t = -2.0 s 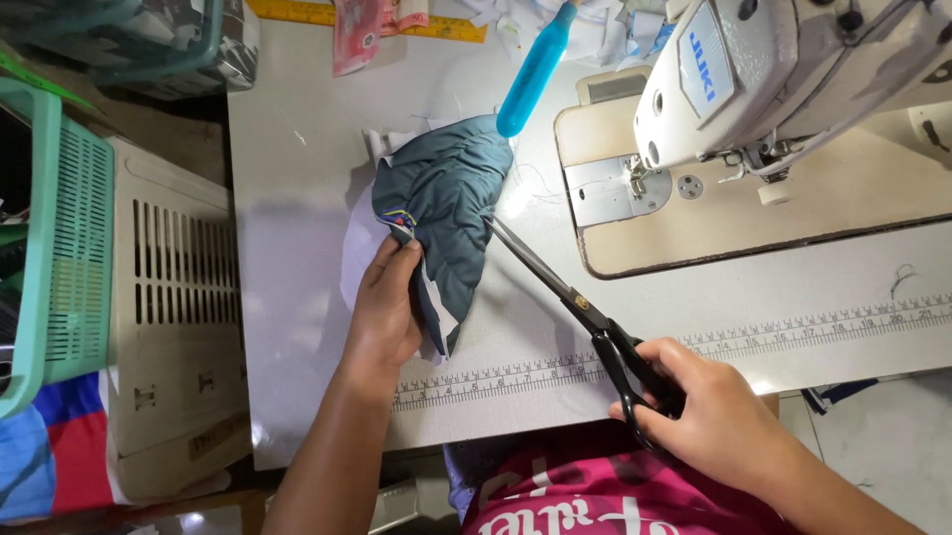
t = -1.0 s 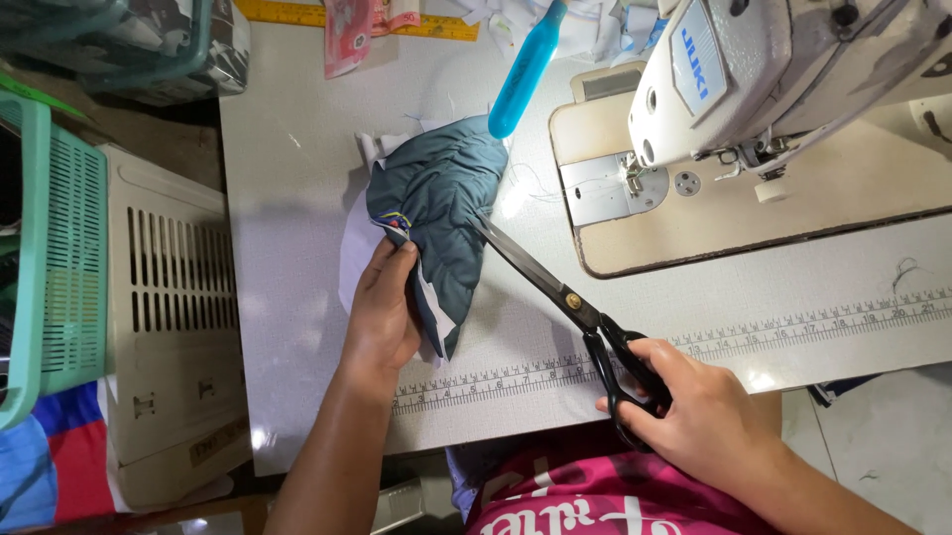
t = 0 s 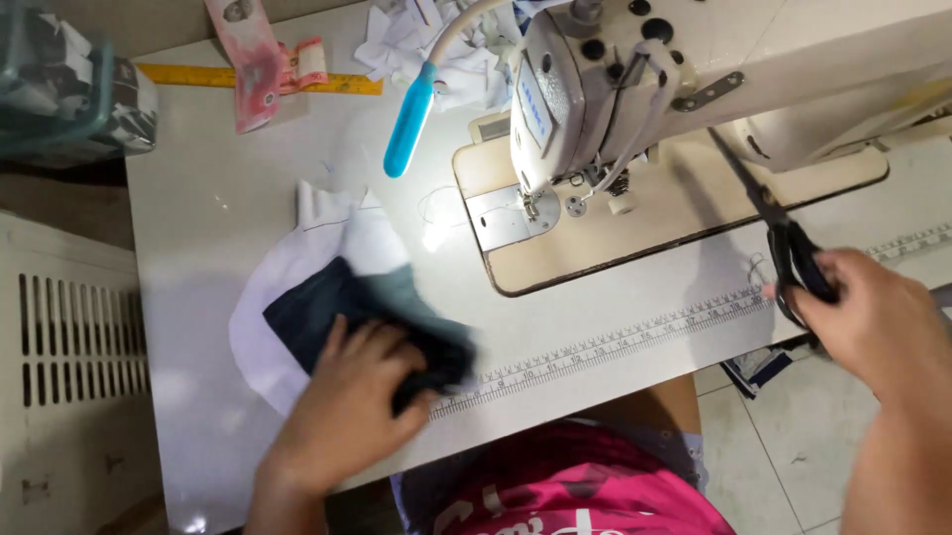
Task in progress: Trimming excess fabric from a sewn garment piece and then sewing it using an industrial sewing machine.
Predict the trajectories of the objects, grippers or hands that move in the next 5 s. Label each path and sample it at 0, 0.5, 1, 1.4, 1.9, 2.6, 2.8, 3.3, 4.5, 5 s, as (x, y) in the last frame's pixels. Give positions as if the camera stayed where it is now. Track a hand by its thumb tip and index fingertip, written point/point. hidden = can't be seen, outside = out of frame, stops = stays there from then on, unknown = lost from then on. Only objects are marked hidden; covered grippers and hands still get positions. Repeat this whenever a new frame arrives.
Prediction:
teal and white fabric piece: (351, 315) (395, 337) (372, 359) (391, 384) (457, 364) (455, 370) (452, 372) (453, 383) (476, 360) (470, 358)
black-handled tailor scissors: (779, 230) (734, 184) stops
left hand: (431, 401)/(425, 370) (339, 371)/(342, 346) (460, 413)/(386, 337) (475, 344)/(457, 306) (418, 265)/(418, 284) (387, 292)/(396, 305) (382, 290)/(387, 302) (454, 291)/(449, 293) (448, 317)/(456, 286) (464, 403)/(434, 324)
right hand: (763, 295)/(813, 278) (748, 231)/(748, 219) (472, 386)/(446, 321) (500, 327)/(512, 320) (475, 254)/(494, 283) (462, 257)/(484, 289) (476, 256)/(487, 276) (491, 326)/(495, 280) (500, 311)/(468, 293) (500, 406)/(488, 329)

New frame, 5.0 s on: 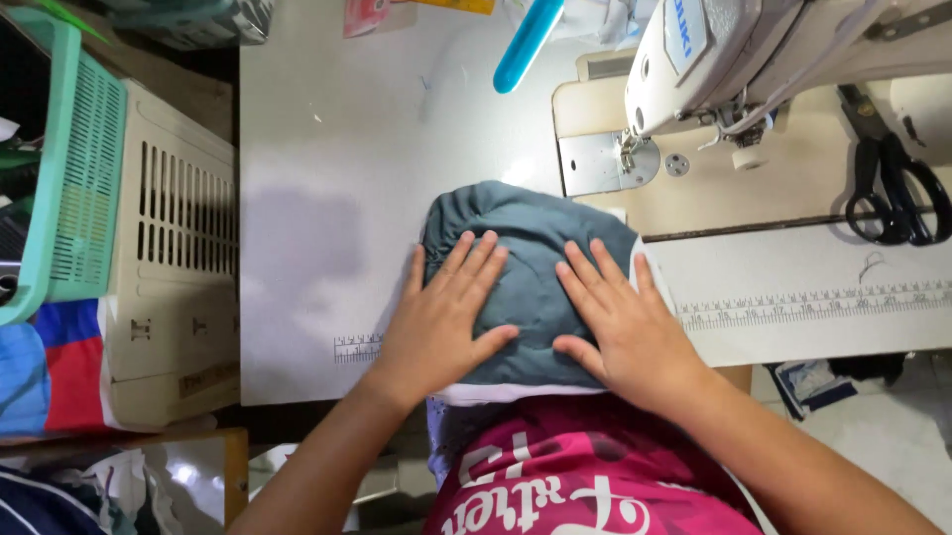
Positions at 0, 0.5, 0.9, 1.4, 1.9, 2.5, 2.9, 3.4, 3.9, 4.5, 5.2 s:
teal and white fabric piece: (533, 291) (508, 313) (502, 298) (510, 288) (512, 307) (511, 292) (499, 288) (483, 284) (450, 274) (414, 270) (398, 325)
left hand: (519, 333)/(504, 251) (463, 231)/(453, 223) (463, 220)/(446, 217) (462, 221)/(452, 221) (469, 216)/(464, 216) (450, 217)/(438, 237) (392, 196)/(365, 179) (445, 291)/(391, 220) (467, 317)/(404, 238) (460, 364)/(417, 286) (212, 239)/(227, 244)
right hand: (553, 344)/(557, 267) (500, 226)/(518, 197) (511, 200)/(523, 208) (493, 222)/(523, 210) (468, 231)/(468, 188) (471, 176)/(482, 178) (477, 160)/(485, 138) (469, 231)/(459, 169) (464, 241)/(460, 173) (483, 231)/(465, 176) (498, 214)/(498, 219)

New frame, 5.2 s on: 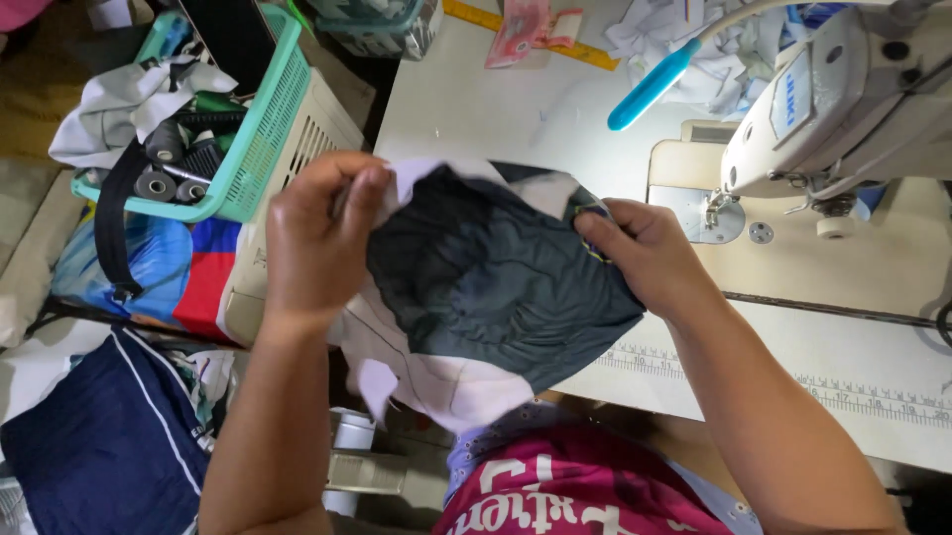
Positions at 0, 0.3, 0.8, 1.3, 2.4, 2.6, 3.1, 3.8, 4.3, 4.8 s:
teal and white fabric piece: (479, 285) (478, 151) (497, 239) (494, 243) (503, 249) (506, 255) (499, 257) (498, 260) (505, 258) (500, 244)
left hand: (379, 170)/(386, 178) (339, 105)/(358, 123) (465, 222)/(465, 203) (517, 256)/(516, 212) (530, 176)/(529, 138) (525, 176)/(530, 135) (494, 167)/(496, 161) (551, 207)/(559, 173) (541, 196)/(538, 143) (576, 240)/(589, 191)
right hand: (582, 223)/(580, 229) (608, 169)/(600, 164) (598, 330)/(589, 294) (903, 343)/(887, 323) (566, 159)/(572, 173) (584, 161)/(587, 177) (524, 225)/(540, 183) (565, 189)/(570, 170) (581, 174)/(589, 162) (588, 276)/(593, 251)

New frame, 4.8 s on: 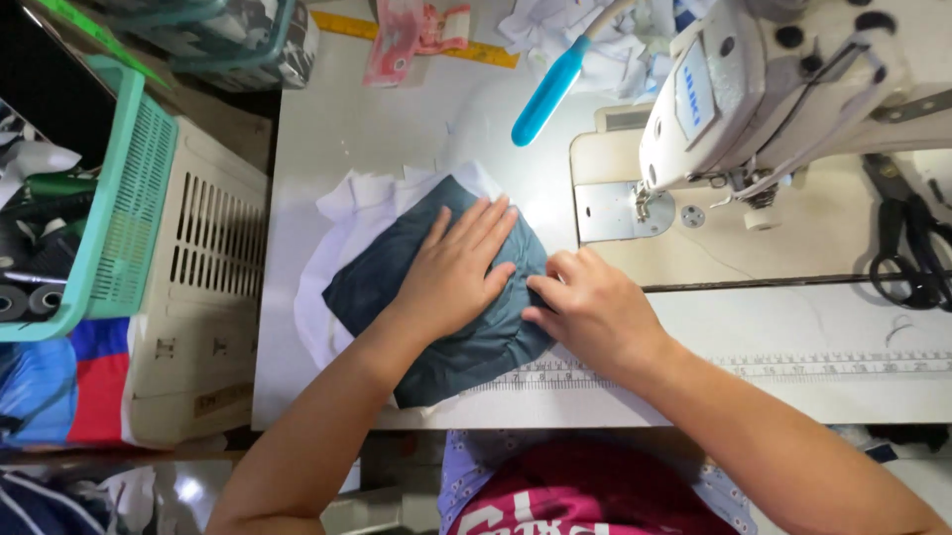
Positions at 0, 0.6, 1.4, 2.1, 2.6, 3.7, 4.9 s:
teal and white fabric piece: (431, 290) (434, 291) (448, 292) (447, 315) (433, 325) (484, 323) (566, 294)
left hand: (511, 269)/(514, 213) (489, 315)/(460, 247) (451, 259)/(430, 202) (482, 294)/(451, 229) (486, 308)/(466, 239) (507, 231)/(512, 224) (573, 227)/(580, 172)
right hand: (532, 306)/(532, 279) (478, 274)/(444, 226) (503, 357)/(508, 268) (514, 339)/(494, 281) (543, 423)/(528, 353) (515, 259)/(516, 191) (670, 293)/(655, 274)

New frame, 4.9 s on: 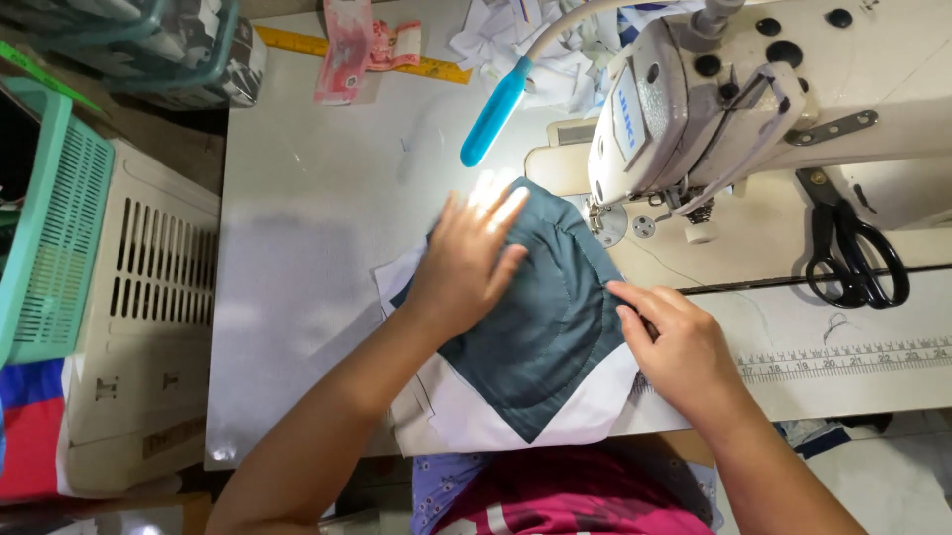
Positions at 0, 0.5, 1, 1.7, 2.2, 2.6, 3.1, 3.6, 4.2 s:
teal and white fabric piece: (521, 315) (512, 319) (514, 328) (496, 335) (495, 334) (495, 330) (497, 328) (495, 317) (497, 326)
left hand: (522, 249)/(525, 194) (507, 318)/(483, 238) (451, 248)/(428, 220) (433, 263)/(410, 265) (415, 253)/(411, 256) (436, 250)/(412, 268) (425, 238)/(396, 200) (481, 318)/(437, 228) outside
right hand: (622, 308)/(607, 289) (547, 329)/(547, 263) (528, 283)/(508, 253) (440, 216)/(468, 210) (447, 201)/(476, 212) (433, 216)/(452, 217) (450, 188)/(479, 184) (462, 207)/(479, 208) (442, 220)/(440, 221)

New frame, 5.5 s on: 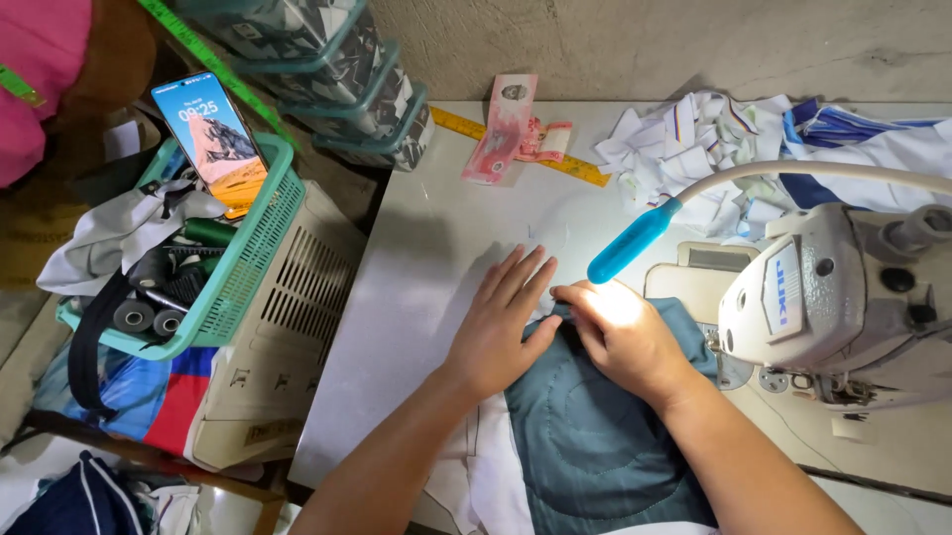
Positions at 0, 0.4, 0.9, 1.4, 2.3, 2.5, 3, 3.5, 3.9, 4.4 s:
teal and white fabric piece: (588, 424) (588, 424) (588, 424) (588, 424) (551, 442) (549, 463) (544, 471) (583, 495) (619, 501) (632, 510)
left hand: (556, 316)/(555, 259) (538, 317)/(542, 280) (529, 313)/(536, 281) (531, 326)/(524, 313) (553, 332)/(564, 299) (582, 385)/(579, 351) (687, 496)/(708, 458) (712, 412)/(722, 408) (682, 385)/(673, 381) (685, 395)/(685, 397)
right hand: (568, 310)/(553, 292) (569, 308)/(554, 294) (575, 299)/(554, 291) (572, 302)/(550, 297) outside/(535, 520) (732, 488)/(722, 469) (794, 495)/(798, 499) (685, 502)/(687, 498) outside/(702, 529) outside

